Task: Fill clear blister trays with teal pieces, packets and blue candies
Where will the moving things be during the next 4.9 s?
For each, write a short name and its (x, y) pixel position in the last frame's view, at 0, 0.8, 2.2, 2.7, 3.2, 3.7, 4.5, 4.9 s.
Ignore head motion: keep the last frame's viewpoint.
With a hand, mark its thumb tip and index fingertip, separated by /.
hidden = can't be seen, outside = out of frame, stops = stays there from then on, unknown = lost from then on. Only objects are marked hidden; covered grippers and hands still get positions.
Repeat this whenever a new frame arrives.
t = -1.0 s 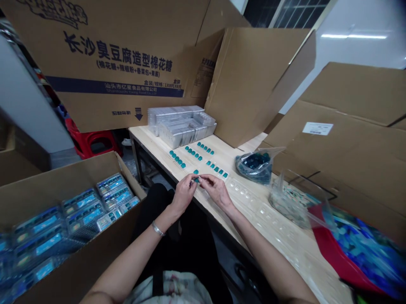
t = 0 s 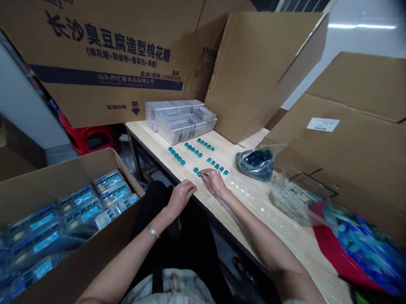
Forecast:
teal square piece: hidden (193, 184) (208, 176) (203, 177) hidden hidden (204, 176) (204, 176)
teal square piece: hidden hidden hidden hidden (188, 186) (201, 179) (200, 183) (202, 189)
left hand: (197, 190)/(198, 190) (184, 170)/(196, 174) (197, 190)/(199, 187) (197, 189)/(200, 187) (183, 172)/(196, 176) (201, 184)/(201, 178) (200, 184)/(203, 179) (200, 190)/(202, 188)
right hand: (203, 175)/(198, 177) (193, 187)/(190, 182) (208, 177)/(208, 176) (206, 177)/(203, 180) (198, 184)/(194, 180) (204, 183)/(202, 179) (206, 186)/(199, 183) (205, 189)/(204, 188)

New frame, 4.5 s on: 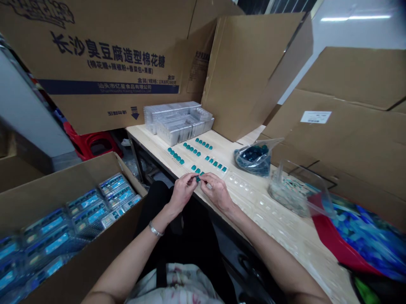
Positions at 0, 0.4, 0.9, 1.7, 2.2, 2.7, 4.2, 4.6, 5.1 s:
teal square piece: (198, 179) (200, 185) (207, 176) stops
handful of teal pieces: hidden hidden hidden hidden hidden hidden (231, 188) (220, 192) (218, 192)
teal square piece: hidden hidden hidden hidden hidden hidden (240, 174) (229, 175) (229, 175)
left hand: (197, 180)/(201, 175) (198, 186)/(200, 183) (201, 190)/(204, 190) (205, 144)/(208, 142) (259, 165)/(260, 155) (256, 164)/(259, 158) (245, 177)/(243, 179) (234, 179)/(232, 182) (231, 181)/(231, 185)
right hand: (203, 181)/(197, 179) (203, 184)/(202, 183) (209, 176)/(206, 176) (245, 189)/(239, 188) (270, 218)/(264, 214) (275, 224)/(270, 219) (246, 171)/(242, 170) (231, 174)/(228, 172) (232, 175)/(228, 173)

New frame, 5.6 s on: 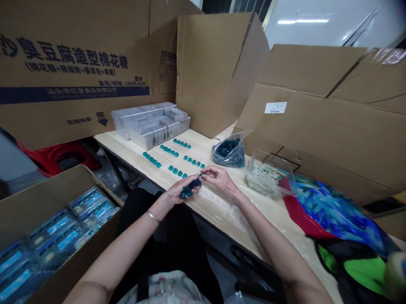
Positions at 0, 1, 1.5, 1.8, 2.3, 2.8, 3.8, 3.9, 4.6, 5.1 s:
handful of teal pieces: (188, 190) (165, 186) (184, 192) (185, 192) (183, 193) (179, 197) (166, 205) (165, 204) (176, 191) (182, 186)
teal square piece: (200, 175) (226, 163) hidden hidden hidden hidden hidden hidden hidden hidden
teal square piece: hidden hidden hidden hidden hidden hidden hidden hidden (185, 180) (196, 172)
left hand: (198, 176)/(201, 180) (177, 173)/(178, 178) (194, 174)/(193, 176) (194, 175)/(192, 177) (192, 178)/(191, 178) (189, 180)/(188, 181) (176, 187)/(180, 190) (175, 187)/(179, 190) (180, 174)/(182, 178) (188, 174)/(189, 177)
right hand: (203, 177)/(201, 172) (220, 168)/(219, 165) (197, 174)/(194, 172) (195, 176)/(194, 174) (196, 176)/(192, 177) (193, 178)/(189, 177) (189, 177)/(187, 178) (188, 178)/(186, 178) (183, 184)/(181, 180) (199, 171)/(197, 168)

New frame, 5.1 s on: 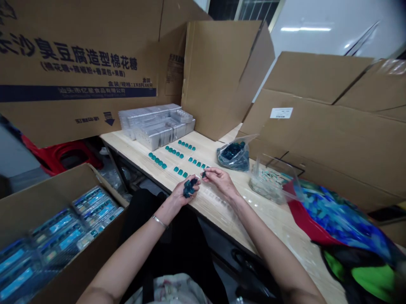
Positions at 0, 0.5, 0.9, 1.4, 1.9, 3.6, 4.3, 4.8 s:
handful of teal pieces: (189, 187) (193, 194) (194, 195) (191, 200) (189, 200) (201, 184) (207, 189) (203, 193)
teal square piece: (204, 174) (204, 175) (203, 178) (222, 174) (216, 173) hidden hidden (216, 173)
teal square piece: hidden hidden hidden hidden hidden (214, 170) (219, 176) (226, 176)
left hand: (195, 175)/(196, 179) (204, 177)/(203, 180) (202, 176)/(199, 180) (201, 184)/(201, 188) (200, 184)/(201, 187) (205, 173)/(206, 176) (215, 177)/(216, 179) (212, 181)/(212, 181)
right hand: (207, 173)/(204, 170) (205, 177)/(202, 173) (206, 180)/(202, 175) (221, 176)/(221, 173) (216, 173)/(215, 176) (218, 169)/(216, 165) (223, 176)/(219, 173) (226, 176)/(225, 176)

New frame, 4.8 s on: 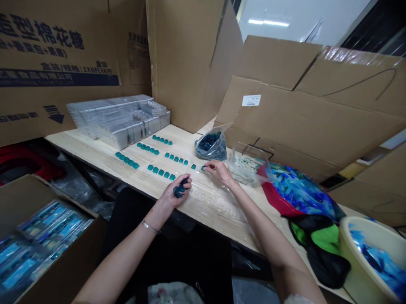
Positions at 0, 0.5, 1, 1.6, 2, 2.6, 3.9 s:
handful of teal pieces: (180, 189) (178, 189) (183, 183) (189, 190) (192, 192) (191, 192) (178, 195)
teal square piece: hidden hidden (187, 180) (202, 174) (203, 176) (201, 176) (203, 170)
left hand: (188, 175)/(189, 175) (186, 175)/(186, 176) (188, 172)/(187, 173) (198, 174)/(199, 176) (203, 176)/(201, 175) (201, 177)/(200, 176) (190, 178)/(191, 179)
right hand: (203, 168)/(203, 168) (198, 169)/(198, 169) (186, 186)/(184, 180) (203, 178)/(204, 173) (204, 175)/(203, 175) (205, 174)/(202, 171) (203, 170)/(200, 172)

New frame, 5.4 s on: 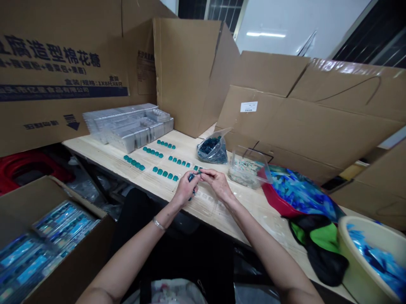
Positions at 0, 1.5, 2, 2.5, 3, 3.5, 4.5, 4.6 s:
teal square piece: (199, 173) (210, 173) stops
left hand: (201, 175)/(199, 173) (193, 176)/(196, 179) (194, 173)/(195, 177) (197, 172)/(198, 174) (207, 178)/(206, 179) (208, 178)/(207, 179) (206, 183)/(208, 178) (205, 183)/(207, 178)
right hand: (201, 175)/(200, 171) (211, 174)/(209, 173) (191, 196)/(186, 193) (207, 177)/(205, 171) (211, 178)/(209, 174) (211, 180)/(210, 174) (211, 183)/(206, 181) (211, 183)/(206, 181)

